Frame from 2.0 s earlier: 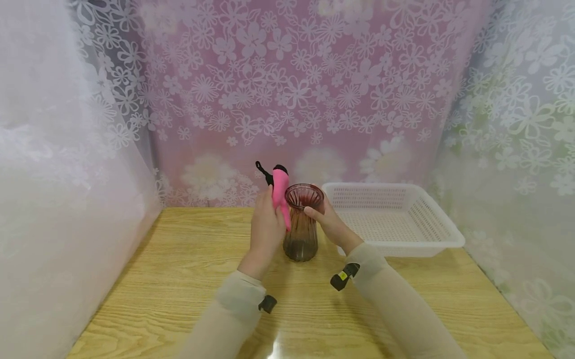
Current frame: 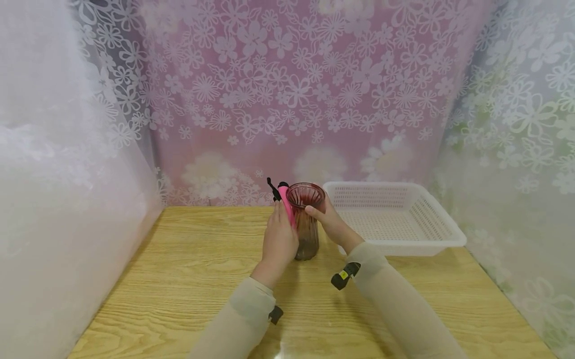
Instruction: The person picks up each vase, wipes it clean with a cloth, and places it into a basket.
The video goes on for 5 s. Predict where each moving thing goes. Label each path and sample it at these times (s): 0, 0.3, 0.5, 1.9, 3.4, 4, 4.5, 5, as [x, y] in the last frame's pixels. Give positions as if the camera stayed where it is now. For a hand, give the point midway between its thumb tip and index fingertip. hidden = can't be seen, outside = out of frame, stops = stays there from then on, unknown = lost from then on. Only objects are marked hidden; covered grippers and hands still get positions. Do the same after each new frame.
pink cloth with black trim: [288, 208] [289, 210] [290, 212] [287, 223] [284, 236] [280, 238] [271, 241] [263, 245]
left hand: [293, 212] [294, 214] [294, 215] [291, 228] [287, 236] [280, 236] [271, 239] [265, 240]

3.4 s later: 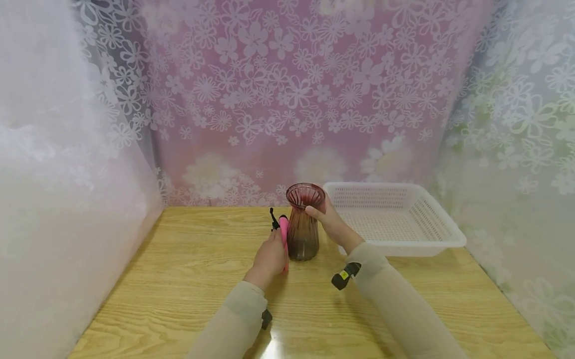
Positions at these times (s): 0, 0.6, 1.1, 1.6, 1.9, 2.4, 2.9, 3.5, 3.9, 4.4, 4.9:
pink cloth with black trim: [284, 236] [280, 238] [271, 241] [262, 245] [252, 244] [235, 235] [220, 234] [216, 233] [214, 235] [211, 239] [210, 241]
left hand: [288, 236] [281, 236] [272, 239] [265, 241] [254, 240] [236, 238] [219, 237] [219, 240] [225, 246] [228, 250] [227, 252]

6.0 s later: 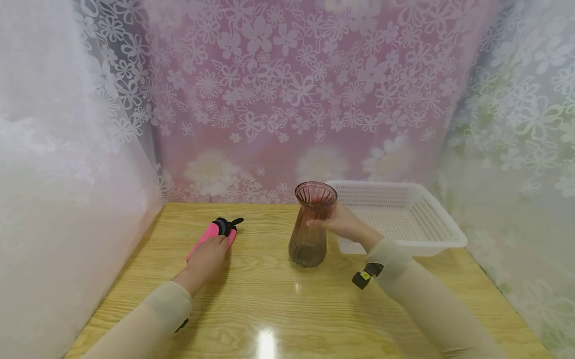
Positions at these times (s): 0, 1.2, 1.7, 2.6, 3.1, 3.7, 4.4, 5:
ribbed purple glass vase: [310, 226] [335, 198] [353, 189] [382, 186] [384, 186] [385, 191] [385, 197] [384, 201]
left hand: [232, 245] [265, 247] [289, 241] [331, 231] [349, 227] [358, 230] [363, 233] [364, 234]
right hand: [313, 213] [339, 184] [352, 177] [377, 179] stops

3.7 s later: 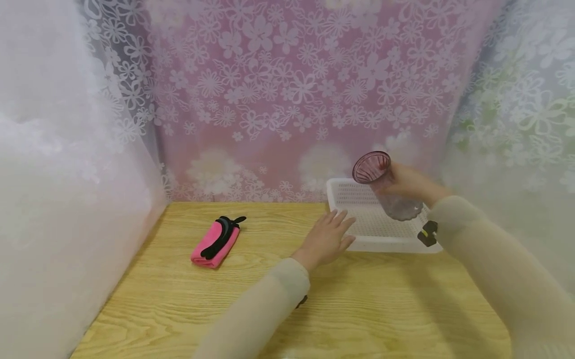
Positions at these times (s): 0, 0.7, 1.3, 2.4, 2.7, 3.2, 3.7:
ribbed purple glass vase: [387, 188] [387, 195] [386, 199] [397, 214] [399, 217] [398, 218] hidden

